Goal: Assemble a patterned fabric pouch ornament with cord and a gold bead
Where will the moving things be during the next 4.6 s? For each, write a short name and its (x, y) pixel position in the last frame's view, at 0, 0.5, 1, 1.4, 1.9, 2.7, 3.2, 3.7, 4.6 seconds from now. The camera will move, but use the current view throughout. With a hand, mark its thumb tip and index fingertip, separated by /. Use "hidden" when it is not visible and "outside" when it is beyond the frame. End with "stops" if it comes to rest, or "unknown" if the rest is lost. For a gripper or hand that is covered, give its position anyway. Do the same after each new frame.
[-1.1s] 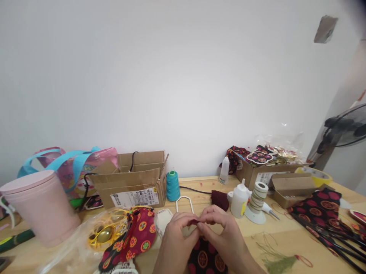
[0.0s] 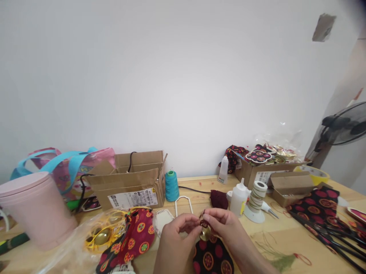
gold bead with dark red cord: (205, 232) (203, 233) (202, 241) (204, 236) (205, 235) (204, 237) (204, 236) (206, 236) (198, 227)
left hand: (200, 227)/(200, 221) (194, 225)/(202, 228) (196, 232)/(204, 240) (196, 230)/(204, 233) (197, 230)/(204, 232) (199, 227)/(205, 230) (200, 229)/(206, 233) (198, 230)/(205, 235) (193, 214)/(191, 211)
right hand: (203, 214)/(203, 223) (202, 223)/(199, 224) (205, 230)/(202, 235) (209, 225)/(204, 229) (204, 220)/(204, 225) (206, 230)/(207, 237) (203, 226)/(207, 229) (206, 215)/(208, 219) (213, 208)/(213, 211)

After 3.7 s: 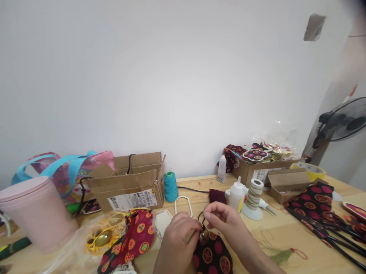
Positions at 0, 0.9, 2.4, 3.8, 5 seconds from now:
gold bead with dark red cord: (204, 234) (196, 225) (202, 231) (209, 236) (200, 230)
left hand: (196, 229)/(203, 233) (191, 213)/(189, 210) (196, 219)/(195, 213) (210, 222)/(211, 222) (201, 218)/(197, 215)
right hand: (203, 214)/(205, 218) (210, 207)/(210, 210) (207, 214)/(208, 216) (209, 215)/(209, 218) (204, 218)/(200, 223)

